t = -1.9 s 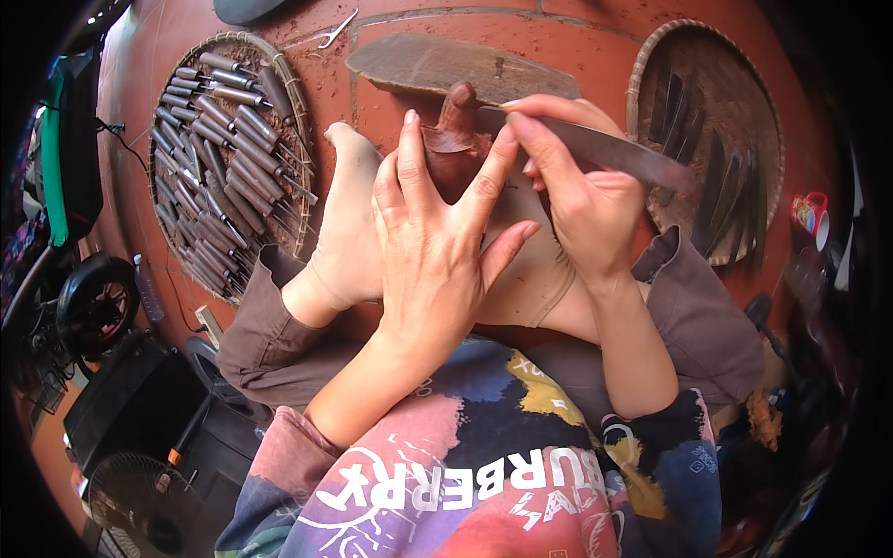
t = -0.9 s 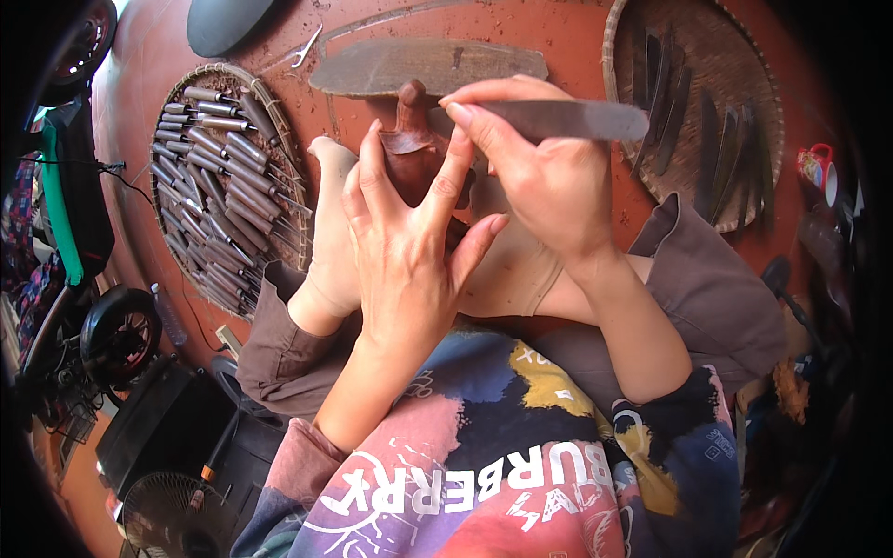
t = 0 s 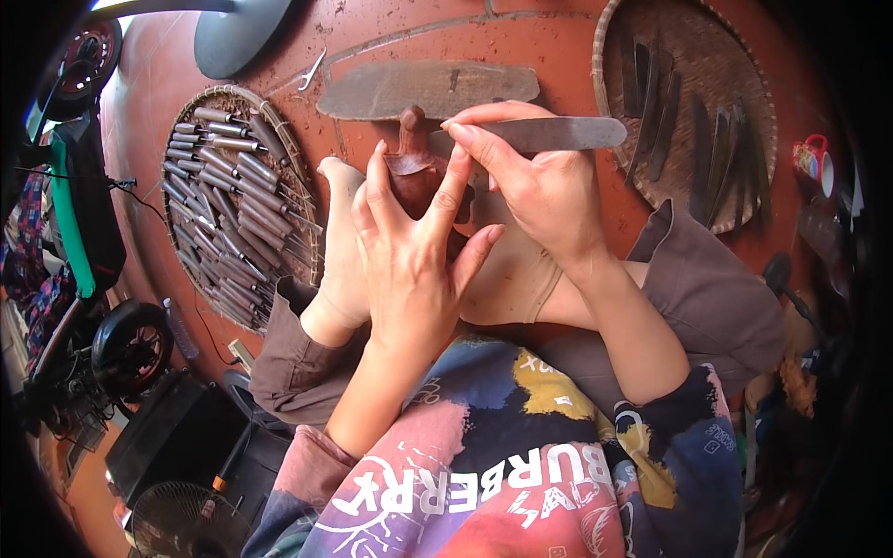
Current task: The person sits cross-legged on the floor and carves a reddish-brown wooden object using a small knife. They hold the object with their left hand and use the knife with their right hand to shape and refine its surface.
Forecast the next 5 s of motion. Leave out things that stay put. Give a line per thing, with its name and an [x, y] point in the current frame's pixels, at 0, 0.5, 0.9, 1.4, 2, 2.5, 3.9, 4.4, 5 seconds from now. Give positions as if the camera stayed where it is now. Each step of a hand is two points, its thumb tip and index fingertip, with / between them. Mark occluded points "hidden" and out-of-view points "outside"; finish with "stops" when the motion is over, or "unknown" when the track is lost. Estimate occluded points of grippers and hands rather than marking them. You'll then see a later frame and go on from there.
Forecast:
flat steel scraper blade with rounded ends: [530, 135] [529, 147] [535, 135] [536, 147] [542, 145] [544, 156] [582, 146] [543, 123] [543, 115]
left hand: [488, 233]/[457, 153] [488, 239]/[456, 158] [488, 237]/[462, 158] [487, 244]/[466, 162] [490, 244]/[470, 166] [493, 251]/[481, 171] [544, 302]/[536, 215] [604, 271]/[575, 164] [583, 263]/[516, 138]
right hand: [458, 136]/[457, 135] [462, 135]/[455, 130] [469, 140]/[462, 139] [474, 146]/[466, 142] [478, 143]/[468, 141] [480, 149]/[472, 144] [529, 122]/[510, 93] [484, 144]/[475, 133] [482, 140]/[473, 124]

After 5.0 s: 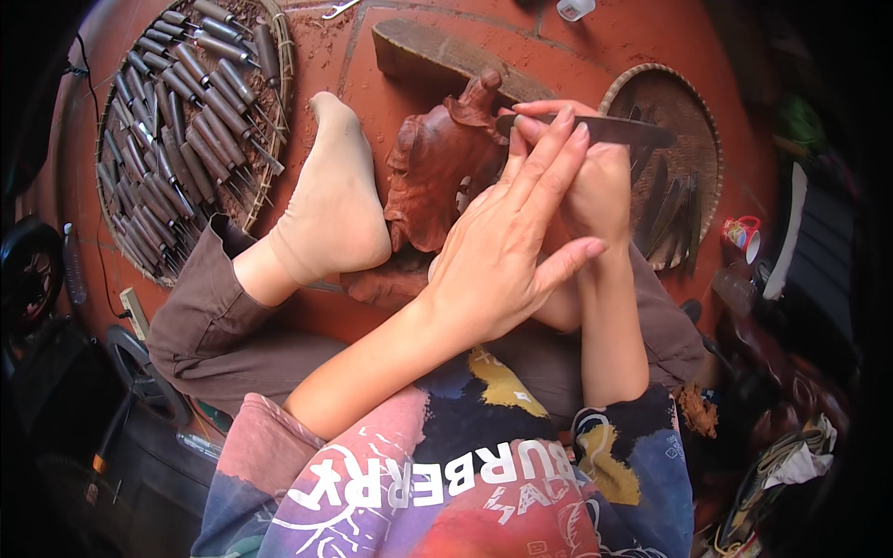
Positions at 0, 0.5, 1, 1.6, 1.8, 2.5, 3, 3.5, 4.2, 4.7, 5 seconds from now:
flat steel scraper blade with rounded ends: [589, 130] [592, 126] [586, 156] [580, 139] [572, 160] [567, 140] [567, 133] [620, 94] [585, 67] [562, 47] [631, 136]
reddish-brown wooden figurine: [438, 167] [438, 167] [438, 167] [438, 167] [438, 167] [438, 167] [438, 167] [438, 167] [450, 117] [457, 125] [432, 160]
left hand: [591, 255]/[579, 137] [592, 248]/[579, 129] [584, 260]/[572, 142] [583, 263]/[566, 137] [576, 269]/[564, 142] [586, 256]/[554, 128] [577, 243]/[572, 123] [515, 202]/[523, 123] [513, 163]/[507, 75] [515, 161]/[511, 73] [681, 469]/[736, 377]
right hand: [528, 128]/[521, 112] [531, 119]/[524, 108] [523, 132]/[522, 122] [518, 126]/[514, 115] [509, 138]/[509, 122] [510, 119]/[506, 103] [520, 108]/[508, 91] [570, 70]/[566, 55] [528, 57]/[519, 52] [500, 40]/[495, 36] [609, 155]/[618, 155]

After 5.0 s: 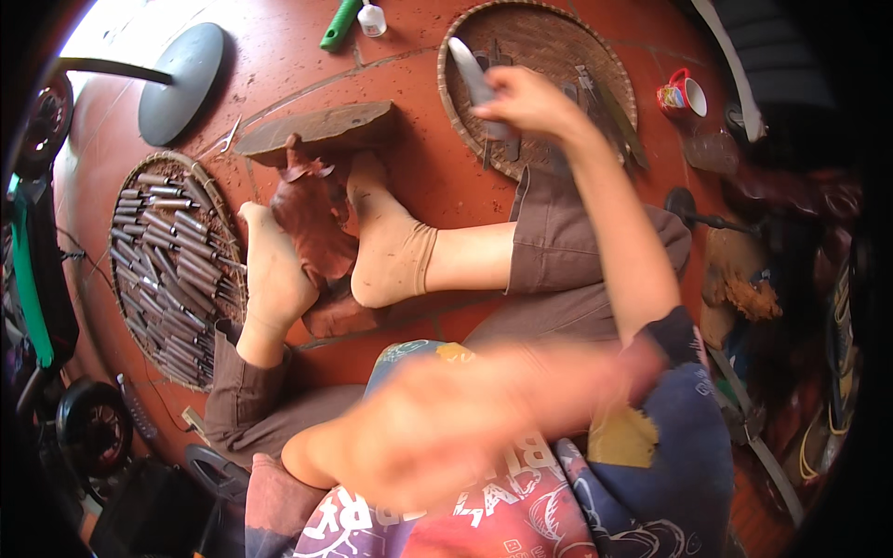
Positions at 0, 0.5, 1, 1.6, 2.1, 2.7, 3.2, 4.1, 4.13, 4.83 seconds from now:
flat steel scraper blade with rounded ends: [479, 86] [588, 93] hidden hidden hidden hidden hidden hidden hidden hidden
long dark pointed carving blade: hidden hidden hidden [466, 76] [416, 135] [417, 134] [419, 131] [410, 123] [412, 125] [395, 89]
left hand: [537, 367]/[551, 211] outside/[718, 506] [574, 519]/[628, 498] [338, 224]/[298, 198] [385, 244]/[346, 183] [385, 244]/[341, 187] [377, 241]/[335, 186] [370, 242]/[331, 182] [370, 242]/[331, 183] [368, 229]/[329, 171]
right hand: [469, 116]/[481, 110] [557, 125]/[575, 140] [562, 124]/[580, 130] [525, 29]/[441, 48] [350, 162]/[344, 155] [342, 162]/[342, 163] [337, 169]/[338, 165] [334, 159]/[331, 161] [334, 161]/[330, 163] [327, 153]/[323, 151]

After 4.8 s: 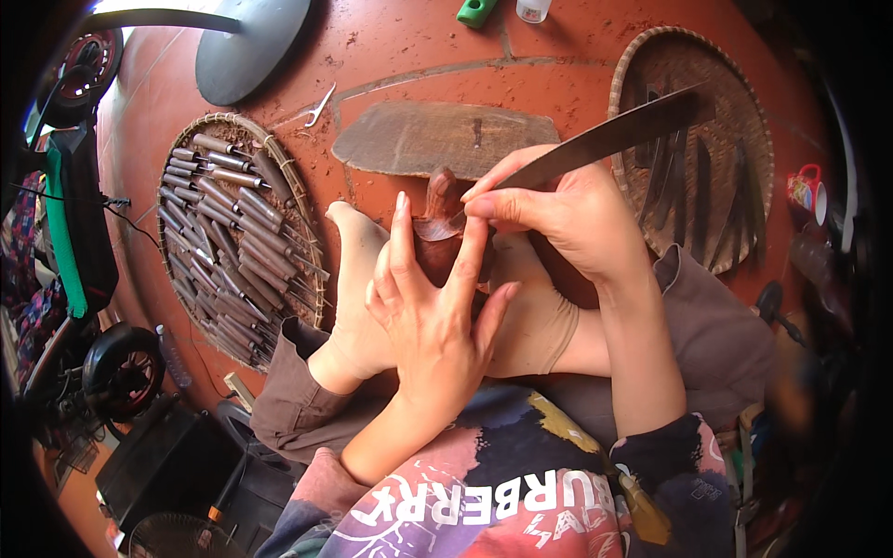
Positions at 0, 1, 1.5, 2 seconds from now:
long dark pointed carving blade: [593, 144] [612, 199] [616, 191] [626, 212]
reddish-brown wooden figurine: [440, 248] [454, 250] [457, 252] [470, 249]
left hand: [502, 293]/[472, 218] [506, 305]/[504, 226] [509, 300]/[502, 231] [511, 303]/[510, 232]
right hand: [482, 206]/[473, 197] [511, 204]/[504, 207] [498, 210]/[495, 213] [504, 216]/[501, 218]

